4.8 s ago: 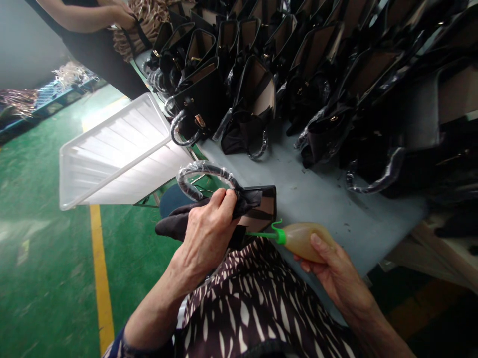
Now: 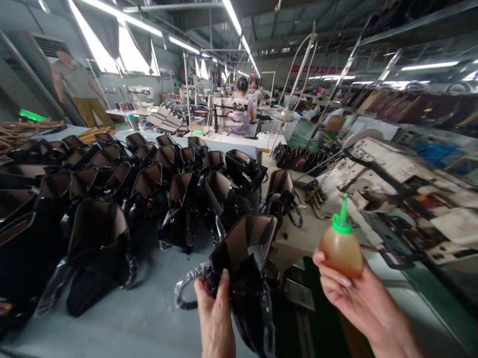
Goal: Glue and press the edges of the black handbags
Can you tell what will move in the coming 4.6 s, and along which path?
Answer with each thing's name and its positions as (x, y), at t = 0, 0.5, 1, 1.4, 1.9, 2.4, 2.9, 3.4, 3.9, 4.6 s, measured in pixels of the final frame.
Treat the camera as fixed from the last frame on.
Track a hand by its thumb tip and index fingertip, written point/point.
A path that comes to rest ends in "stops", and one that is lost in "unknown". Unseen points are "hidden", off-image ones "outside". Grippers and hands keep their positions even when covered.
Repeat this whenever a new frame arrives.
black handbag with tan lining: (243, 278) (242, 281) (243, 269) (241, 247) (241, 255) (239, 255) (239, 255) (246, 254) (248, 248) (243, 261)
glue bottle with green nozzle: (341, 249) (313, 255) (294, 243) (286, 236) (294, 244) (269, 290) (248, 300) (284, 289) (277, 280) (312, 276)
left hand: (222, 270)/(218, 271) (236, 288)/(227, 291) (229, 273)/(230, 276) (222, 249)/(223, 247) (213, 280)/(213, 274) outside/(190, 339) outside/(151, 346) (235, 326)/(220, 291) (235, 311)/(240, 302) (202, 326)/(207, 326)
right hand: (337, 252)/(327, 250) (311, 258)/(303, 254) (298, 241)/(283, 240) (292, 235)/(276, 236) (298, 240)/(282, 242) (267, 288)/(254, 296) (248, 298)/(235, 310) (276, 302)/(271, 282) (270, 292)/(265, 278) (308, 270)/(292, 275)

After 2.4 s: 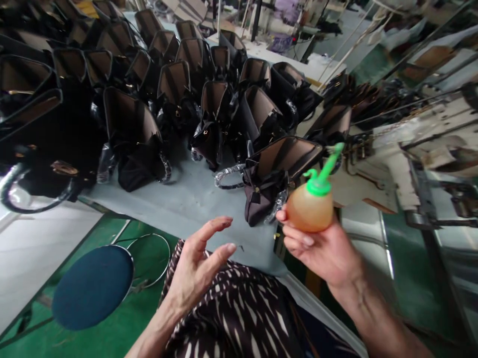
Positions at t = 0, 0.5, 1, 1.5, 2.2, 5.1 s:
black handbag with tan lining: (270, 179) (270, 179) (275, 181) (278, 177) (266, 188) (266, 188)
glue bottle with green nozzle: (311, 207) (288, 209) (324, 210) (316, 203) (353, 208) hidden
left hand: (230, 242)/(228, 222) (192, 226)/(196, 218) (254, 225)/(242, 203) (258, 216)/(263, 212) (230, 218)/(234, 220) (165, 277)/(166, 277)
right hand: (307, 206)/(293, 208) (286, 208)/(272, 213) (311, 217)/(307, 203) (303, 210)/(299, 200) (346, 204)/(330, 203) unknown

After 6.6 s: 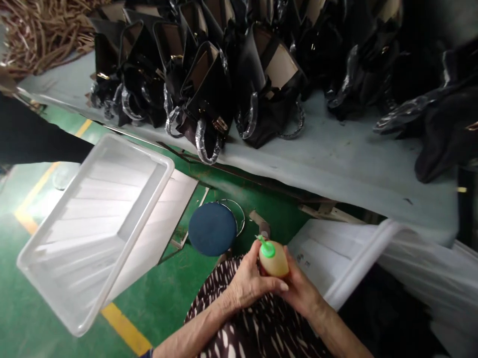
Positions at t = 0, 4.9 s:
right hand: (282, 247)/(264, 248) (362, 170)/(368, 160)

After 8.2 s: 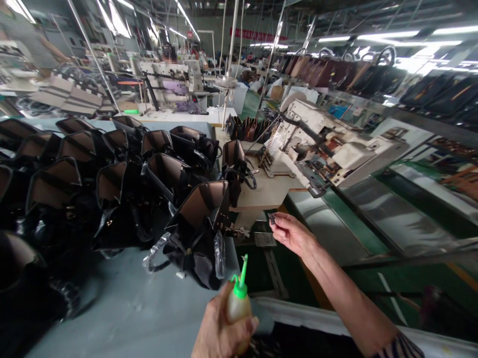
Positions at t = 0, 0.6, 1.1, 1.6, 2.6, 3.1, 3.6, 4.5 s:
glue bottle with green nozzle: hidden (244, 293) (243, 292) (244, 291) (243, 291) (243, 291) (244, 293) (235, 303)
small dark scrap: (272, 219) (273, 236) (257, 254) (256, 255) (256, 253) (256, 253) (256, 257) (258, 270)
right hand: (274, 220)/(273, 218) (273, 238)/(273, 239) (259, 263)/(256, 270) (263, 258)/(260, 268) (262, 254)/(262, 265) (264, 255)/(258, 259) (260, 259)/(260, 265) (257, 270)/(266, 276)

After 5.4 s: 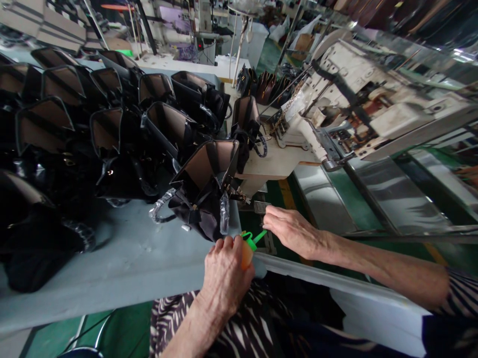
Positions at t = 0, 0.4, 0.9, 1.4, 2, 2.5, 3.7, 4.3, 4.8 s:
glue bottle with green nozzle: (243, 255) (245, 256) (245, 256) (249, 258) (248, 258) (241, 254) (261, 256) stops
small dark scrap: (267, 228) (270, 220) (281, 216) (267, 227) (274, 223) hidden hidden hidden hidden
left hand: (245, 262)/(242, 252) (247, 264)/(243, 252) (251, 264)/(245, 254) (257, 267)/(251, 259) (252, 265)/(249, 251) (257, 257)/(246, 245) (269, 245)/(260, 242) (269, 244)/(260, 243) (268, 245)/(259, 239)
right hand: (263, 225)/(269, 232) (271, 210)/(275, 218) (283, 215)/(278, 218) (276, 230)/(268, 234) (283, 218)/(283, 225) (294, 216)/(285, 214) (274, 221)/(273, 219) (271, 219)/(270, 219) (270, 221)/(269, 219)

